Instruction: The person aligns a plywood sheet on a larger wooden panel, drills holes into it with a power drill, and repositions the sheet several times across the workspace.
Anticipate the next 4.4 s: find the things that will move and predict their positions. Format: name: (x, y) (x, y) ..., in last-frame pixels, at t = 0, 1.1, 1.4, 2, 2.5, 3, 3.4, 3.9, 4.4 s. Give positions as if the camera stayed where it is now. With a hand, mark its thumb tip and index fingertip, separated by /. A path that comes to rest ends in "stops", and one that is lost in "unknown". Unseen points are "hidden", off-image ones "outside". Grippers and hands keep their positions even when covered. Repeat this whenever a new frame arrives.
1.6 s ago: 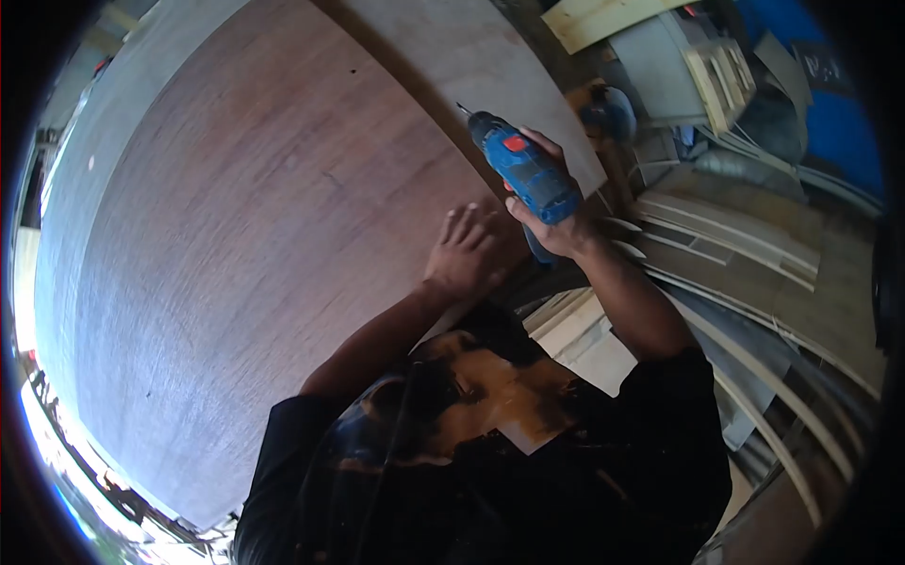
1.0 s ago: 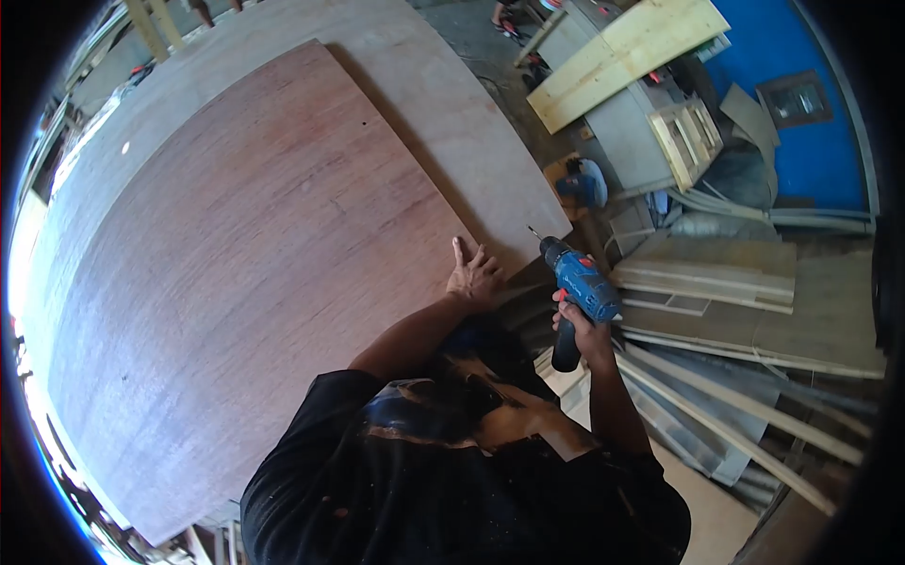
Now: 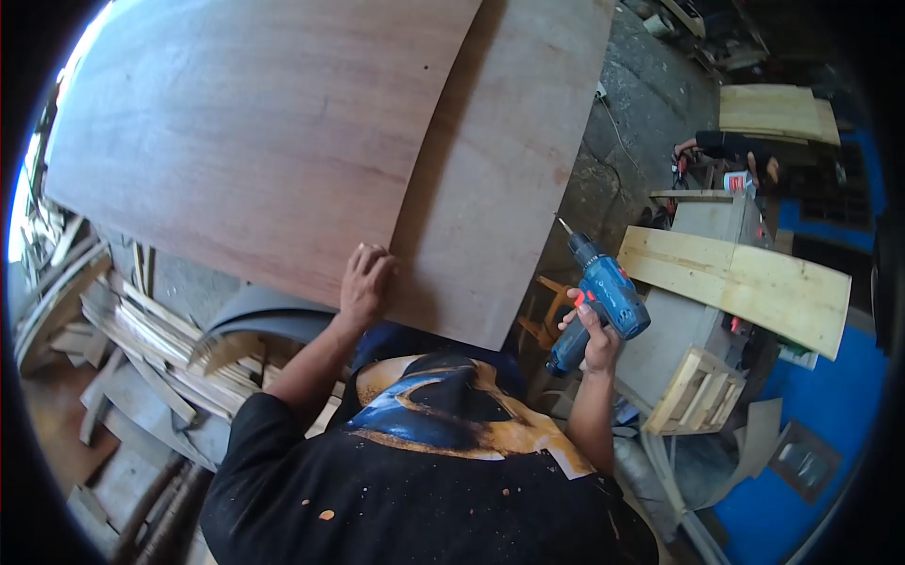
blue cordless drill: (605, 297) (674, 208) (630, 87) (480, 18) (476, 27) (450, 14) (472, 17) (536, 105) (528, 114)
reddish-brown plywood sheet: (226, 120) (226, 120) (226, 120) (226, 120) (226, 120) (226, 120) (226, 120) (226, 120) (234, 61)
left hand: (394, 272)/(396, 261) (332, 293)/(334, 304) (335, 299)/(337, 308) (338, 308)/(339, 315) (338, 309)/(338, 316) (425, 76)/(407, 64) (427, 67)/(418, 68) (383, 104)/(363, 106) (342, 296)/(343, 318)
right hand: (583, 307)/(589, 284) (681, 231)/(684, 204) (645, 108)/(630, 95) (502, 24)/(495, 22) (498, 19)/(445, 7) (487, 21)/(461, 22) (508, 21)/(452, 6) (554, 88)/(532, 94) outside

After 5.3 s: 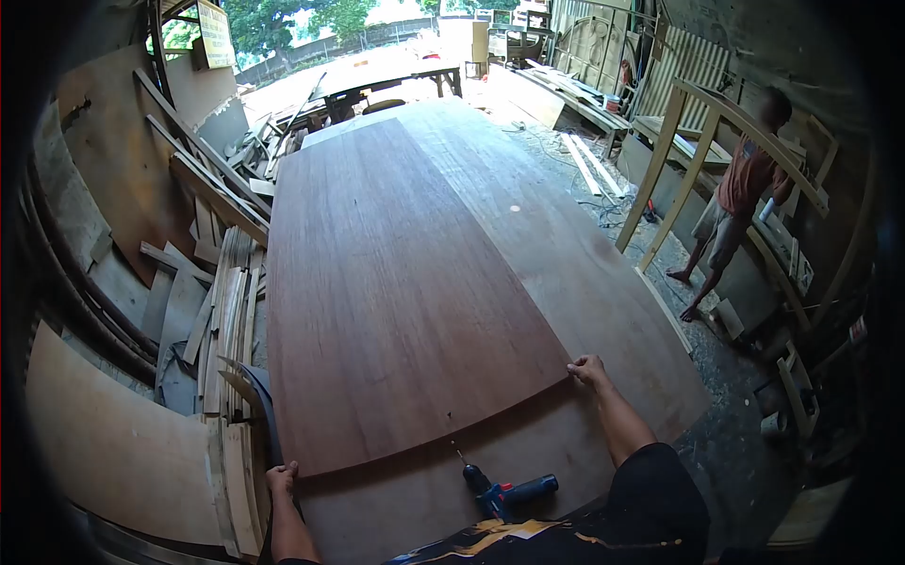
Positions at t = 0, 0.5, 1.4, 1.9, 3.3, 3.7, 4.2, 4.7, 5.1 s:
blue cordless drill: (495, 496) (495, 496) (495, 496) (494, 498) (483, 408) (466, 397) (458, 396) (448, 396) (441, 396)
reddish-brown plywood sheet: (389, 268) (389, 268) (387, 287) (390, 327) stops
left hand: (297, 463)/(288, 469) (296, 464)/(286, 472) (295, 465)/(284, 469) (452, 418)/(449, 406) (430, 417)/(429, 413) stops
right hand: (566, 368)/(572, 369) (565, 366)/(571, 365) (572, 366)/(580, 363) (515, 502)/(480, 491) (458, 441)/(460, 434) (445, 427)/(449, 422) (439, 427)/(431, 404) (432, 426)/(418, 400) (430, 424)/(414, 401)

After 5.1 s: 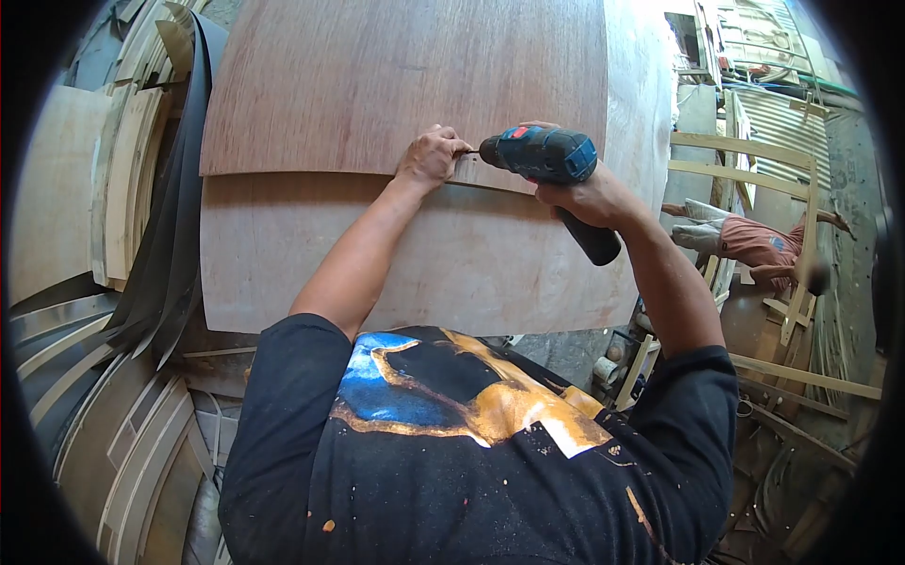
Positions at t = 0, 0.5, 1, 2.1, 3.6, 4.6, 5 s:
blue cordless drill: (546, 158) (544, 155) (560, 168) (517, 173) stops
left hand: (460, 152)/(468, 149) (456, 151)/(469, 149) (458, 152)/(465, 146) (216, 132)/(203, 148) (226, 131)/(192, 172) (429, 130)/(436, 105) (441, 162)/(452, 126)
right hand: (549, 197)/(528, 145) (548, 190)/(527, 149) (565, 201)/(544, 139) (554, 193)/(566, 152) (586, 189)/(587, 201) stops

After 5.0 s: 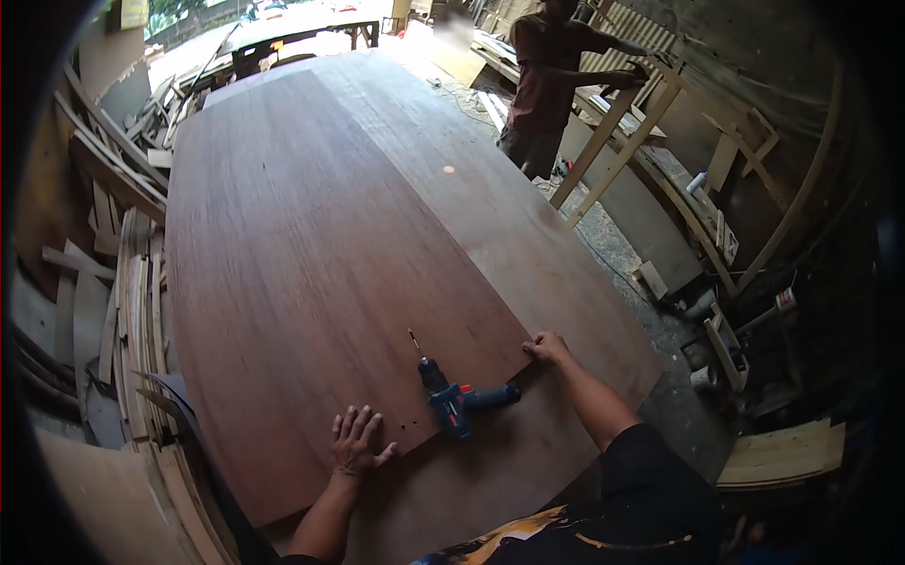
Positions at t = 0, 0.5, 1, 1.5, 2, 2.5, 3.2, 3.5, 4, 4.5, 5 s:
blue cordless drill: (451, 401) (451, 401) (451, 405) (451, 407) (459, 423) (455, 418) (432, 445) (429, 447) (432, 444) (435, 433) (469, 483)
left hand: (392, 444)/(376, 417) (391, 467)/(388, 431) (388, 465)/(388, 433) (388, 460)/(386, 430) (389, 463)/(382, 440) (388, 460)/(384, 438) (391, 458)/(385, 439) (388, 456)/(385, 441) (388, 453)/(385, 444) (390, 459)/(386, 442) (388, 464)/(383, 437)
right hand: (521, 346)/(534, 347) (520, 345)/(536, 348) (495, 420)/(456, 388) (463, 415)/(420, 382) (455, 449)/(417, 410) (443, 448)/(419, 402) (423, 460)/(388, 421) (422, 468)/(384, 422) (427, 457)/(380, 422) (428, 447)/(381, 423) (481, 499)/(438, 476)

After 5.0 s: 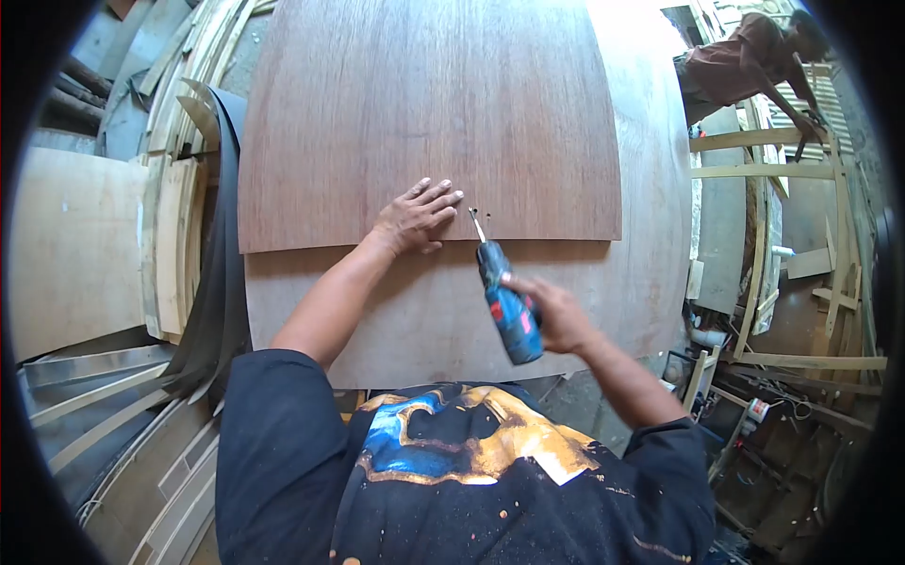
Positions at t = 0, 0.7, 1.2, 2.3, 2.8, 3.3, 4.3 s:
blue cordless drill: (509, 308) (464, 336) (464, 336) (464, 336) (464, 336) (464, 339) (425, 355)
reddish-brown plywood sheet: (431, 78) (431, 78) (500, 12) (505, 13) (455, 5) (458, 25) (458, 25)
left hand: (434, 243)/(450, 212) (257, 220)/(239, 226) (257, 224)/(240, 233) (256, 220)/(237, 223) (261, 224)/(240, 234) (221, 317)/(222, 320) (283, 157)/(286, 156)
right hand: (520, 331)/(504, 278) (564, 275)/(571, 255) (610, 229)/(614, 231) (613, 231)/(621, 231) (607, 265)/(616, 267) (459, 392)/(478, 345) (398, 388)/(426, 386)

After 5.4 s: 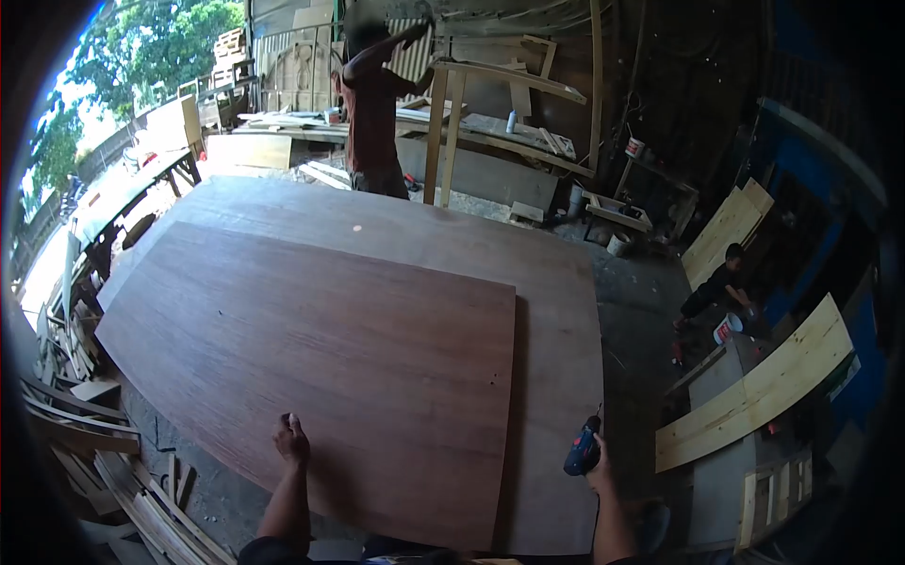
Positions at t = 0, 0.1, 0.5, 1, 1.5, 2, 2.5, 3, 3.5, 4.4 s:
blue cordless drill: (584, 449) (582, 451) (508, 402) (263, 311) (210, 285) (215, 286) (212, 283) (212, 284) (212, 285) (208, 275)
left hand: (294, 417)/(295, 420) (294, 416)/(294, 418) (300, 422)/(299, 421) (183, 343)/(182, 339) (186, 349)/(186, 344) (186, 332)/(185, 326) (198, 330)/(197, 325) (199, 316)/(199, 313) (197, 313)/(198, 311) (187, 266)/(194, 260)
right hand: (578, 466)/(595, 433) (571, 468)/(597, 436) (483, 415)/(499, 392) (240, 311)/(253, 310) (191, 287)/(199, 291) (197, 289)/(207, 294) stops

